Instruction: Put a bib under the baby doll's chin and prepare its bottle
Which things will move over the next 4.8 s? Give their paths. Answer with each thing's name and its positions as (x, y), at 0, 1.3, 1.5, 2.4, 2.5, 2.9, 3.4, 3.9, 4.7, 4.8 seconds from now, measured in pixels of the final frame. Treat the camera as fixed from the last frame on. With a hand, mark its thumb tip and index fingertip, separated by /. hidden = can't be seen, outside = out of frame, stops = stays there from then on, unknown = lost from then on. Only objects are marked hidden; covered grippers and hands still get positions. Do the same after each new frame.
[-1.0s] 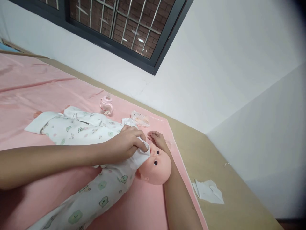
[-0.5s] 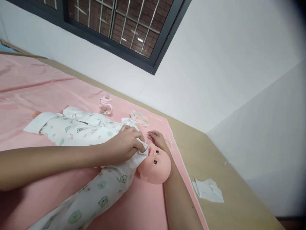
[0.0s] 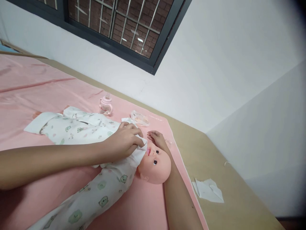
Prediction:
folded white tissue: (140, 152) (142, 155) (142, 156) (142, 125) (148, 122) (157, 134) (162, 139) (164, 136) (143, 114) (142, 116)
left hand: (136, 141)/(142, 150) (131, 144)/(145, 153) (131, 143)/(145, 152) (137, 129)/(143, 118) (137, 123)/(140, 115) (107, 97)/(107, 92) (105, 108)/(107, 103) (104, 108)/(107, 102) (105, 108)/(106, 99) (105, 108)/(106, 99)
right hand: (149, 133)/(149, 133) (149, 133)/(149, 133) (149, 133)/(149, 133) (152, 118)/(146, 117) (158, 118)/(154, 117) (164, 131)/(159, 127) (171, 136)/(164, 136) (168, 133)/(164, 131) (149, 115)/(148, 111) (148, 117)/(147, 113)

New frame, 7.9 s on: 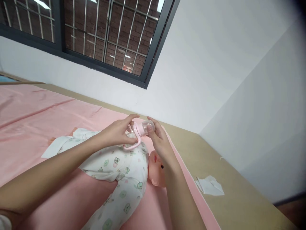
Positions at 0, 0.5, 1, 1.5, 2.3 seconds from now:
baby bottle with pink handles: (136, 131) (134, 131) (132, 132) (132, 132) (157, 123)
clear plastic bottle cap: (149, 127) (146, 127) (145, 127) (145, 127) (172, 122)
left hand: (137, 140)/(140, 118) (135, 140)/(143, 126) (132, 139)/(138, 126) (131, 138)/(139, 128) (134, 124)/(136, 111)
right hand: (148, 124)/(146, 117) (144, 125)/(144, 119) (142, 127)/(142, 119) (141, 127)/(141, 120) (167, 120)/(171, 114)

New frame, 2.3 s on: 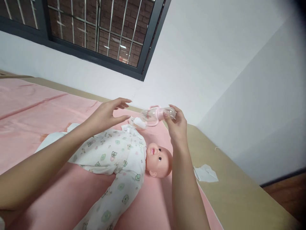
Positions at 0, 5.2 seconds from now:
baby bottle with pink handles: (155, 115) (176, 135)
clear plastic bottle cap: (170, 114) (178, 130)
right hand: (164, 112)/(169, 106) (165, 134)/(161, 132)

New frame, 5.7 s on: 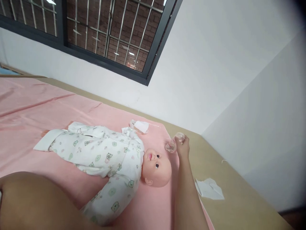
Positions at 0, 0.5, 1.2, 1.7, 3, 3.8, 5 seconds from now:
baby bottle with pink handles: (173, 145) (165, 128) (131, 131) (132, 131) (129, 126) (111, 111) (111, 118)
clear plastic bottle cap: (180, 138) (179, 123) (145, 123) (145, 124) (167, 118) (166, 144) (167, 142)
right hand: (176, 137)/(182, 134) (176, 123)/(179, 118) (137, 124)/(141, 117) (139, 122)/(140, 118) (164, 116)/(168, 112) (163, 140)/(168, 139) (165, 139)/(167, 140)

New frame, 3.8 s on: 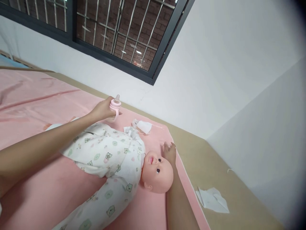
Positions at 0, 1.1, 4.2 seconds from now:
baby bottle with pink handles: (114, 109) (114, 116) (114, 116)
left hand: (120, 113)/(115, 104) (115, 121)/(116, 109) (117, 104)/(117, 89)
right hand: (166, 142)/(171, 142) (168, 142)/(170, 143) (129, 145)/(132, 144)

